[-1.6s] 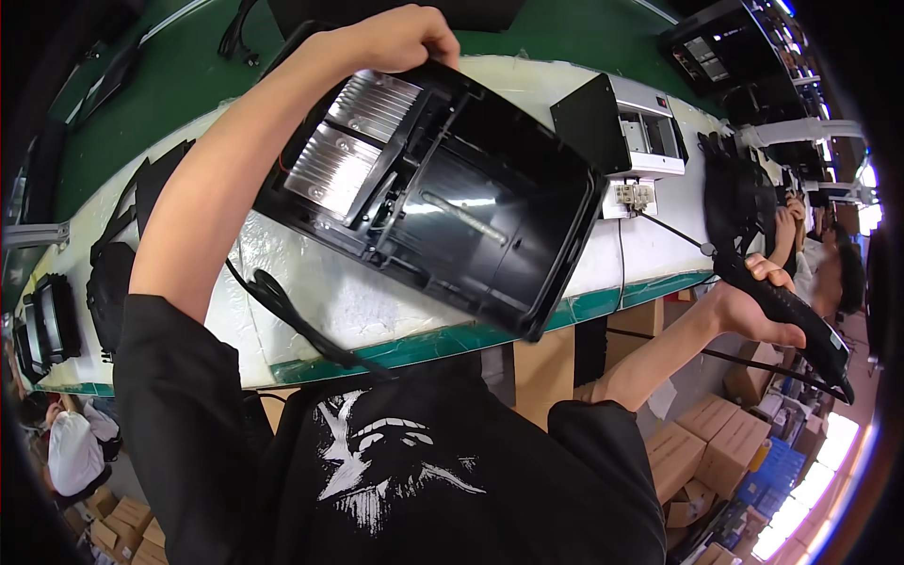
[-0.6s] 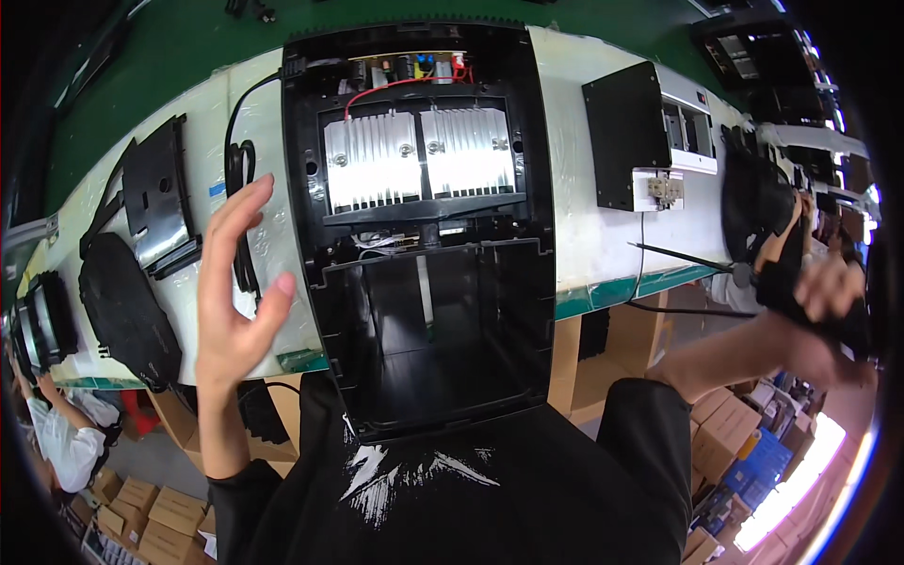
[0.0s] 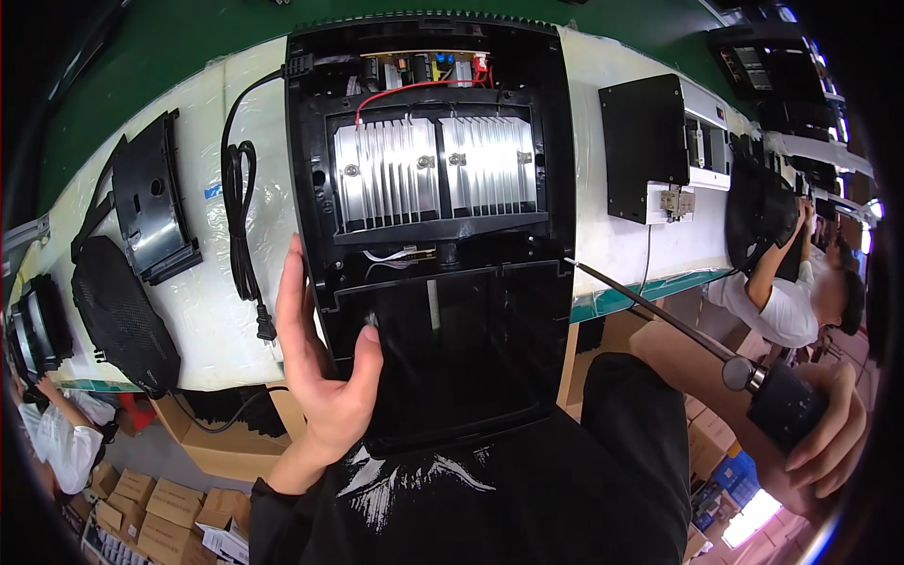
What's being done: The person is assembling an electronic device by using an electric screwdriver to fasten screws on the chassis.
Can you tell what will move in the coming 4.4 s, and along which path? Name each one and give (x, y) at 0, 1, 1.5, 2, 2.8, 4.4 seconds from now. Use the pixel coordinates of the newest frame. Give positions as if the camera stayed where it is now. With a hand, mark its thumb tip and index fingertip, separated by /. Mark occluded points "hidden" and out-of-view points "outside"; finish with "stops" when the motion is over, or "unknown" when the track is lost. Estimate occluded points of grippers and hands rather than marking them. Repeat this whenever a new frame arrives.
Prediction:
black plastic device chassis with heat sinks: (435, 251) (459, 246) (470, 248) (461, 250) hidden (470, 250)
black electric screwdriver: (805, 421) (714, 377) (708, 370) (692, 359) (799, 412) hidden
left hand: (358, 333)/(289, 253) (365, 348)/(331, 283) (377, 343)/(345, 277) (375, 344)/(343, 279) unknown
right hand: (769, 541)/(779, 527) (713, 496)/(718, 433) (738, 535)/(748, 399) (697, 512)/(812, 362) (780, 493)/(814, 404) unknown

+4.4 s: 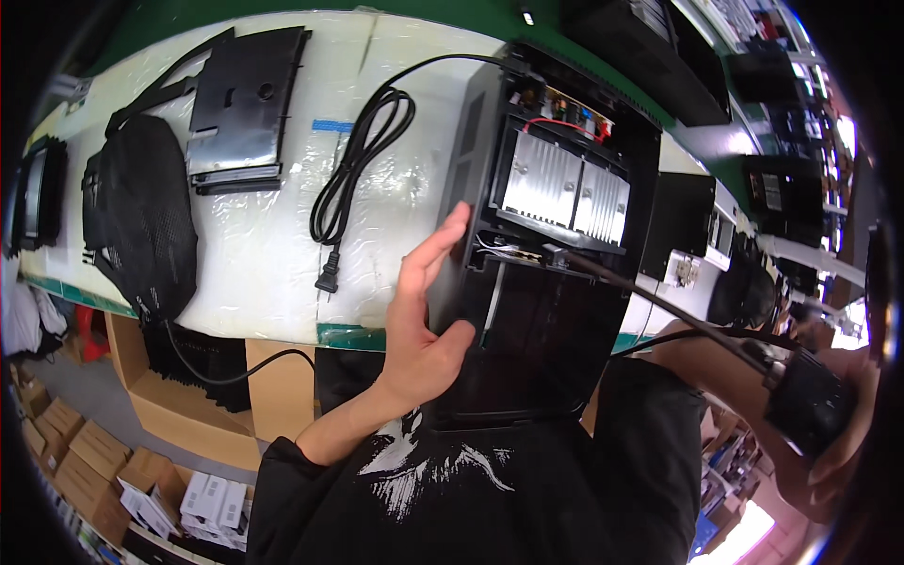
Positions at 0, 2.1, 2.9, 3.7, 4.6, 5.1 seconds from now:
black plastic device chassis with heat sinks: (544, 254) (523, 237) (528, 242) (565, 181) (557, 185) (564, 195)
black electric screwdriver: (822, 410) (588, 342) (680, 377) (769, 398) (793, 268) (796, 381)
left hand: (452, 325)/(458, 220) (465, 322)/(451, 309) (465, 319)/(454, 313) (461, 212)/(457, 186) (449, 209)/(446, 181) (469, 209)/(465, 178)

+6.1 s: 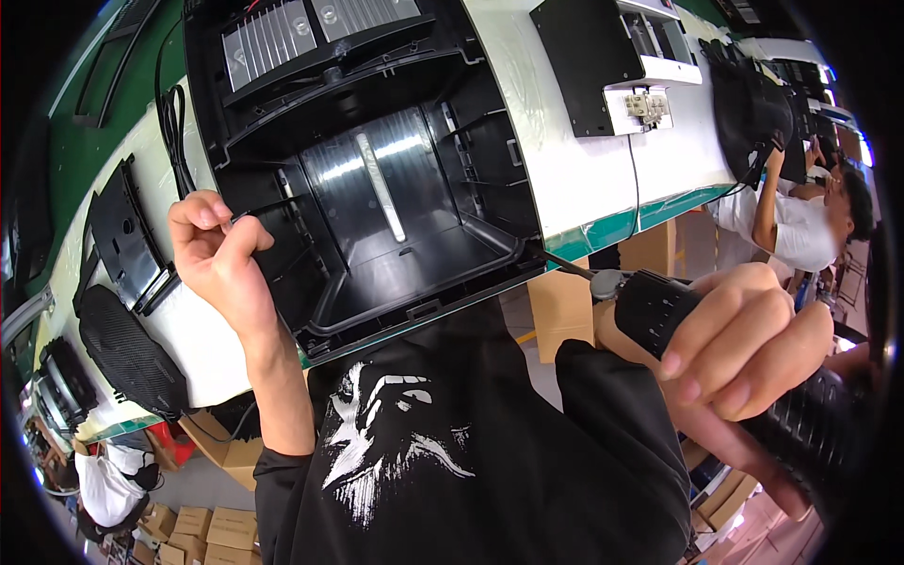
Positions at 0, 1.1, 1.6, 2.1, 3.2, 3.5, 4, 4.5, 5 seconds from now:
black plastic device chassis with heat sinks: (360, 127) (368, 132) (350, 124) (369, 128) (395, 115) (393, 106) (399, 111) (396, 121) (393, 116)
black electric screwdriver: (734, 364) (686, 342) (830, 394) (823, 223) hidden (778, 546) (491, 556) (439, 502) (350, 492)
left hand: (254, 223)/(214, 212) (265, 218)/(223, 213) (264, 225)/(222, 222) (272, 233)/(232, 227) (297, 209)/(270, 206) (301, 204)/(277, 200) (297, 208)/(273, 204) (294, 209)/(270, 206) (292, 214)/(269, 219)
right hand: (794, 515)/(813, 407) (714, 516)/(846, 325) unknown

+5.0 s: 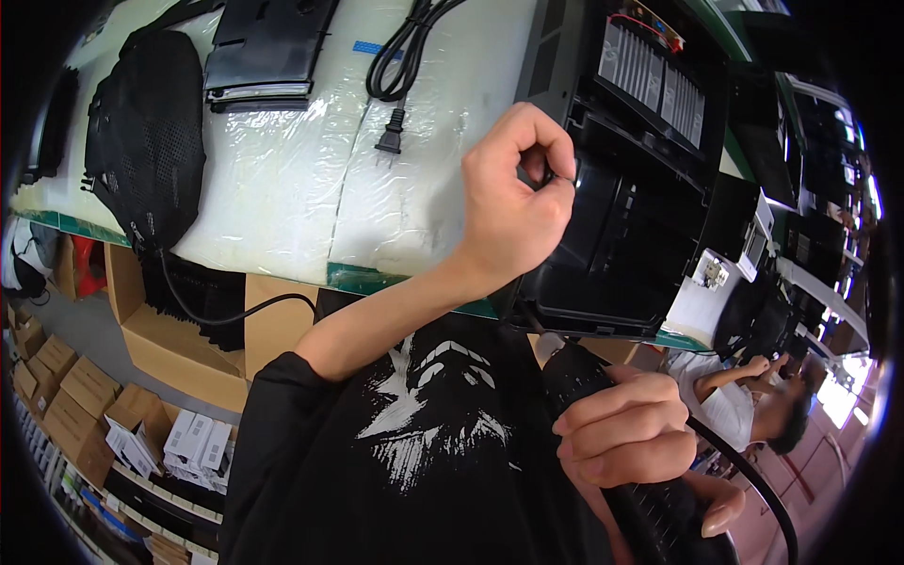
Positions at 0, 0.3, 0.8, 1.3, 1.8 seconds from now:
black plastic device chassis with heat sinks: (624, 169) (633, 165) (622, 157) (585, 146) (604, 148)
black electric screwdriver: (621, 445) (625, 432) (702, 499) (728, 364) (688, 288)
left hand: (557, 176)/(561, 168) (558, 170)/(562, 167) (547, 177)/(548, 157) (478, 168)/(470, 116) (443, 79)/(444, 18)
right hand: (592, 496)/(597, 476) outside/(742, 506) (700, 543)/(707, 532) (745, 355)/(744, 349) (697, 289)/(704, 291)

